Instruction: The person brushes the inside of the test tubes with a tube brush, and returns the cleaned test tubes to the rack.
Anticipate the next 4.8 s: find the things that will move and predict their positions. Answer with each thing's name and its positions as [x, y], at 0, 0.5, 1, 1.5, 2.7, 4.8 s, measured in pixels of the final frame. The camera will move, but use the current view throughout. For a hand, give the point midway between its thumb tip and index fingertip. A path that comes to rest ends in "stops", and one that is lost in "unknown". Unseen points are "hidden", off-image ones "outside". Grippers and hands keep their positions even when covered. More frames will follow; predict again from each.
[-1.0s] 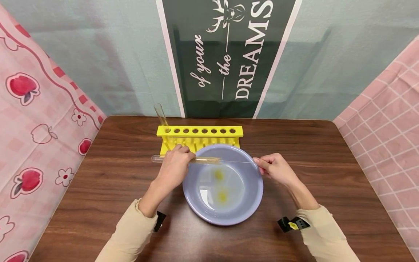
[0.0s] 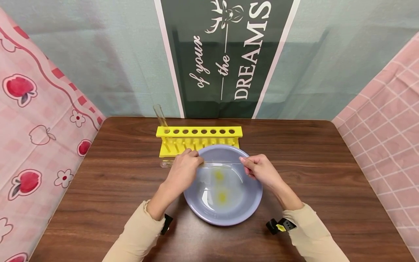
clear glass test tube: [196, 164] [197, 162] [196, 154] [199, 150] [194, 157] [173, 156]
wire-handled bristle tube brush: [206, 164] [203, 162] [204, 153] [207, 150] [201, 156] [224, 153]
left hand: [202, 163] [202, 161] [203, 153] [203, 148] [197, 154] [178, 157]
right hand: [248, 168] [245, 168] [246, 159] [250, 154] [244, 162] [272, 157]

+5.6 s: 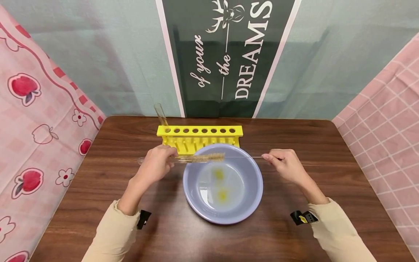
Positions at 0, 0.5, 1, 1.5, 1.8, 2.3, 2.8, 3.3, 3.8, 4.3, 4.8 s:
clear glass test tube: [174, 159] [175, 159] [176, 158] [176, 158] [175, 159] [174, 161] [172, 161] [172, 162] [166, 163] [167, 163] [172, 164]
wire-handled bristle tube brush: [225, 156] [225, 157] [227, 156] [229, 158] [229, 157] [232, 156] [237, 158] [238, 158] [251, 154] [255, 156] [246, 159]
right hand: [272, 162] [274, 162] [279, 160] [281, 162] [278, 164] [280, 161] [290, 161] [286, 163] [299, 161] [304, 163] [296, 165]

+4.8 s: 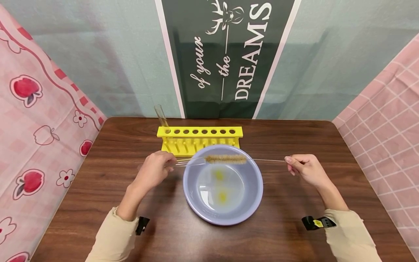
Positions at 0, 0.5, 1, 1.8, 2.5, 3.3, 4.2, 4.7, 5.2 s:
clear glass test tube: [172, 164] [172, 165] [171, 166] [175, 168] [175, 164] [186, 164] [193, 166] stops
wire-handled bristle tube brush: [246, 159] [245, 162] [245, 163] [241, 166] [229, 161] [221, 162] [210, 164] [202, 166] [200, 165]
left hand: [176, 167] [176, 168] [175, 168] [178, 169] [177, 165] [189, 164] [201, 166] [198, 167] [196, 166]
right hand: [296, 165] [295, 169] [295, 170] [289, 170] [277, 170] [268, 168] [253, 167] [243, 167] [240, 167]

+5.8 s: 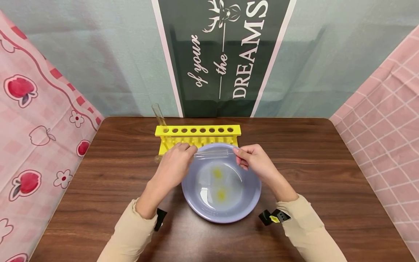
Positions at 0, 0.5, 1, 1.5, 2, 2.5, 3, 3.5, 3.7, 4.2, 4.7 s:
wire-handled bristle tube brush: [200, 155] [199, 155] [200, 156] [199, 156] [201, 158] [202, 158] [207, 157] [207, 158] [207, 159] [210, 160] [212, 160]
right hand: [241, 158] [244, 157] [244, 157] [239, 160] [243, 160] [247, 161] [254, 160] [250, 162] [250, 162] [251, 163] [257, 166]

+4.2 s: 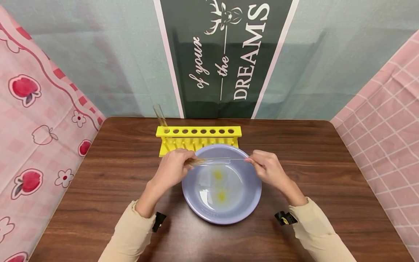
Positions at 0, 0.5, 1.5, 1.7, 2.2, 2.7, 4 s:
clear glass test tube: [195, 162] [192, 162] [187, 162] [185, 163] [184, 165] [184, 164] [180, 167]
wire-handled bristle tube brush: [210, 161] [213, 161] [215, 160] [216, 161] [218, 163] [221, 163] [229, 164]
left hand: [198, 164] [193, 164] [187, 164] [187, 165] [187, 167] [187, 165] [183, 169]
right hand: [252, 164] [258, 167] [262, 166] [261, 166] [265, 168] [272, 166] [278, 171]

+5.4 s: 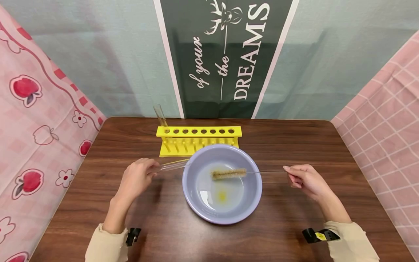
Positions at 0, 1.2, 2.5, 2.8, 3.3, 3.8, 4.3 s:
clear glass test tube: [159, 169] [171, 165] [171, 168] [171, 168] [172, 170] [178, 167] [186, 165]
wire-handled bristle tube brush: [247, 172] [249, 161] [244, 163] [243, 161] [242, 166] [237, 163] [228, 161]
left hand: [158, 172] [172, 167] [172, 170] [172, 169] [176, 171] [181, 168] [190, 165]
right hand: [298, 176] [303, 168] [296, 169] [295, 169] [293, 168] [288, 169] [277, 165]

